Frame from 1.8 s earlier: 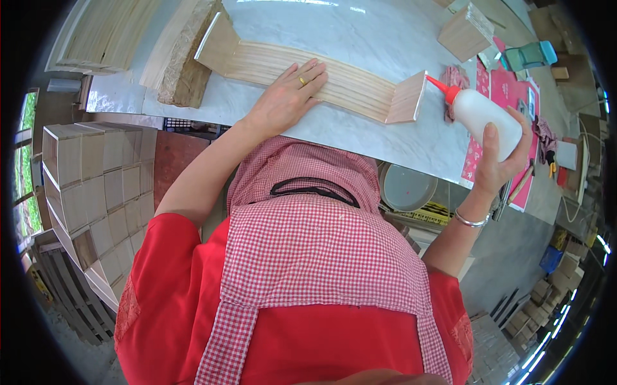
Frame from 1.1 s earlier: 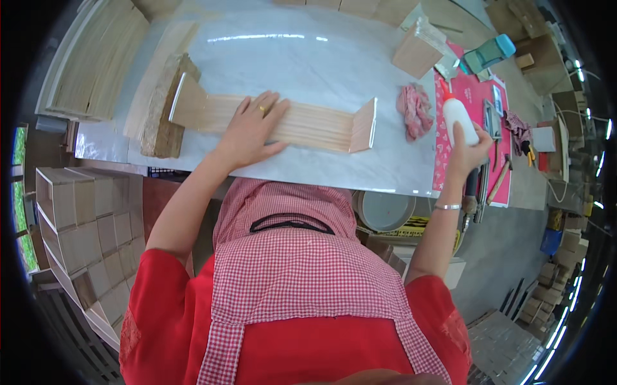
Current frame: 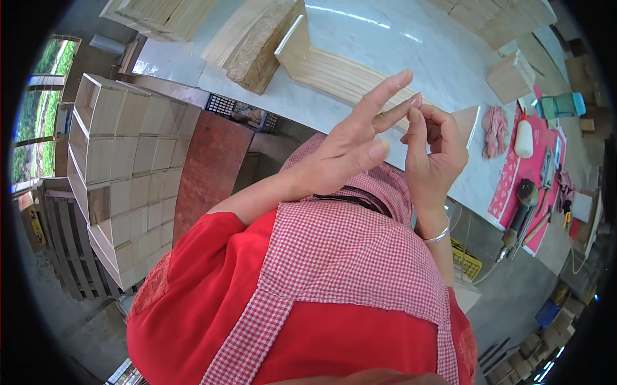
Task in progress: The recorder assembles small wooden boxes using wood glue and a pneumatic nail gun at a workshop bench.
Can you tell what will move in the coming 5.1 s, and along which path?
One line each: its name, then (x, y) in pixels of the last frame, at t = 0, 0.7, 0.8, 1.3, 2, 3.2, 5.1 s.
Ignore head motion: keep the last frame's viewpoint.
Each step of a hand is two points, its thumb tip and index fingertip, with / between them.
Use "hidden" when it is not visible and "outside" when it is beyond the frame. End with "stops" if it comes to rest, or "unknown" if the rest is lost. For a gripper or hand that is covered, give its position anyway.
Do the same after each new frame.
left hand: (380, 143)/(398, 72) (388, 179)/(403, 96) (381, 166)/(397, 90) unknown
right hand: (413, 113)/(416, 110) (422, 114)/(422, 118) (423, 115)/(424, 120) (405, 109)/(409, 118) (399, 114)/(398, 120) (400, 120)/(396, 121) (319, 114)/(322, 119)

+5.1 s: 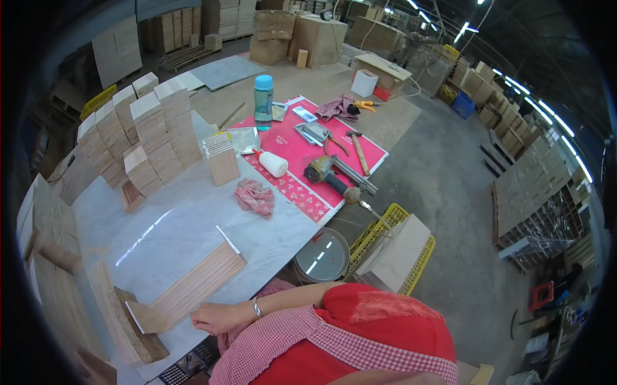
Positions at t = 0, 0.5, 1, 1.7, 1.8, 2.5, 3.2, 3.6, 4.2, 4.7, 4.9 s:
wooden box frame with two short end panels: (191, 287) (191, 287) (191, 287) (191, 287) (191, 287) (191, 287) (225, 256) stops
long pale wooden plank: hidden (126, 345) (163, 353) (155, 343) (155, 342) (165, 296) (172, 284) stops
right hand: (198, 330)/(203, 329) (197, 333)/(202, 329) (206, 309)/(210, 311) (192, 299)/(189, 305) (193, 300)/(189, 305) (268, 247)/(270, 244) (236, 277)/(211, 238) (234, 277)/(211, 238) (235, 277)/(212, 239) (230, 279)/(208, 232) (234, 291)/(211, 240)

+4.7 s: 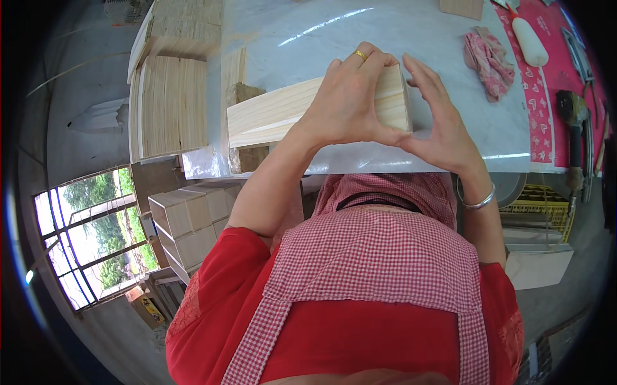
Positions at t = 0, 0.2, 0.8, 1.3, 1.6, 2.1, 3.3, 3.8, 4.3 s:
wooden box frame with two short end panels: (408, 101) (406, 102) (291, 142) stops
long pale wooden plank: (315, 109) (315, 109) (315, 109) (314, 112) (311, 111) (313, 111) (314, 105) (313, 114) (320, 95)
left hand: (396, 132)/(391, 64) (397, 129)/(392, 63) (399, 128)/(392, 62) (400, 129)/(393, 64) (398, 128)/(392, 64) (396, 125)/(390, 65) (399, 122)/(391, 66) (399, 129)/(395, 68) (417, 116)/(406, 57)
right hand: (395, 138)/(405, 64) (389, 158)/(404, 79) (414, 182)/(418, 129) (487, 61)/(490, 50) (395, 127)/(405, 78) (412, 168)/(414, 136) (386, 152)/(409, 117) (542, 120)/(544, 130) (573, 135)/(585, 124)

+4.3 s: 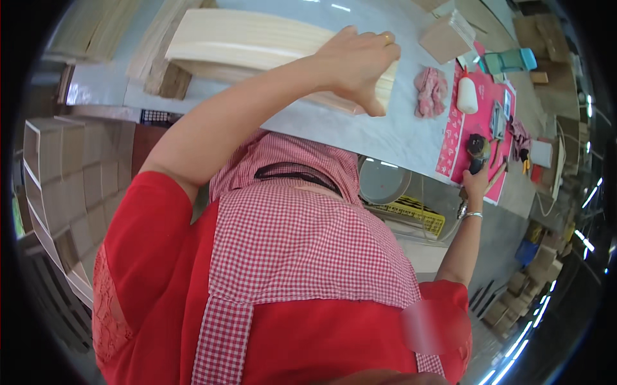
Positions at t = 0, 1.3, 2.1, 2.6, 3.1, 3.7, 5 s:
wooden box frame with two short end panels: (280, 84) (280, 84) (280, 84) (280, 84) (298, 85) (322, 108) (331, 115)
long pale wooden plank: (284, 43) (284, 48) (283, 45) (283, 44) (295, 47) (334, 70) (347, 97)
pneumatic nail gun: (476, 156) (468, 121) (465, 77) (466, 74) (489, 122) (497, 125) (400, 37)
left hand: (373, 104)/(389, 57) (372, 90)/(377, 47) (378, 108)/(384, 61) (378, 108)/(386, 61) (291, 102)/(287, 73) (299, 144)/(306, 119) (301, 47)/(300, 57)
right hand: (467, 166)/(481, 163) (459, 155)/(473, 127) (464, 103)/(470, 84) (462, 101)/(471, 84) (478, 143)/(487, 128) (485, 148)/(496, 138) (411, 82)/(410, 50)

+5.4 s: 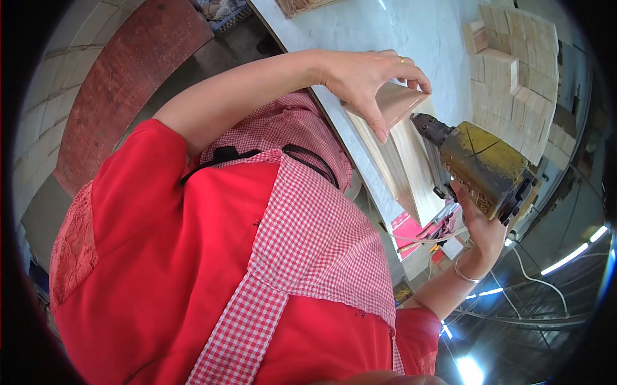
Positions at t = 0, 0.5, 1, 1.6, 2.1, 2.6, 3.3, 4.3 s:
wooden box frame with two short end panels: (385, 159) (387, 159) (388, 162) (394, 163) (395, 166) (394, 162) (375, 124) (390, 136)
long pale wooden plank: (419, 162) (422, 162) (421, 162) (419, 164) (417, 165) (418, 161) (423, 107) (432, 121)
pneumatic nail gun: (479, 166) (490, 162) (493, 148) (477, 179) (467, 180) (474, 178) (425, 222) (422, 222)
left hand: (377, 135)/(424, 89) (381, 137)/(424, 97) (379, 138)/(423, 98) (385, 128)/(417, 87) (384, 107)/(413, 84) (386, 104)/(413, 84) (377, 36)/(359, 22) (333, 26)/(323, 29)
right hand: (456, 190)/(471, 175) (469, 179)/(483, 168) (468, 169)/(487, 154) (452, 201)/(470, 182) (446, 205)/(460, 187) (451, 199)/(470, 184) (411, 230)/(425, 230) (388, 196)/(389, 183)

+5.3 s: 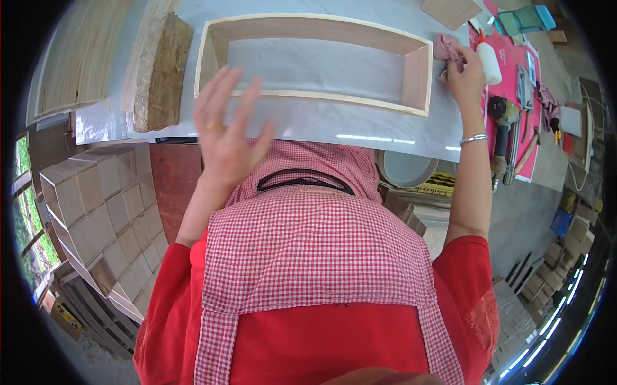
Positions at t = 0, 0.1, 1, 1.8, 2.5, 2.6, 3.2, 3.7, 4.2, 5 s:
white glue bottle with red nozzle: (490, 63) (490, 63) (550, 85) (572, 148) (279, 86) (262, 87) (239, 64) (237, 20) (339, 8) (474, 53)
wooden box frame with two short end panels: (316, 82) (315, 85) (310, 81) (334, 47) (287, 72) (283, 76) (309, 68) stops
long pale wooden plank: (320, 27) (317, 28) (289, 31) (353, 10) (220, 52) (221, 49) (183, 65) stops
left hand: (253, 111)/(245, 86) (281, 110)/(285, 89) (307, 101)/(306, 90) (342, 16)/outside (324, 122)/(334, 98) (325, 122)/(336, 102) (326, 120)/(339, 104) (324, 114)/(338, 98) (320, 113)/(333, 95) (313, 115)/(324, 97)
right hand: (445, 59)/(450, 43) (447, 54)/(455, 42) (548, 78)/(544, 78) (582, 177)/(574, 141) (300, 79)/(326, 26) (280, 82)/(301, 29) (256, 57)/(276, 12) (247, 14)/outside outside (479, 47)/(498, 44)

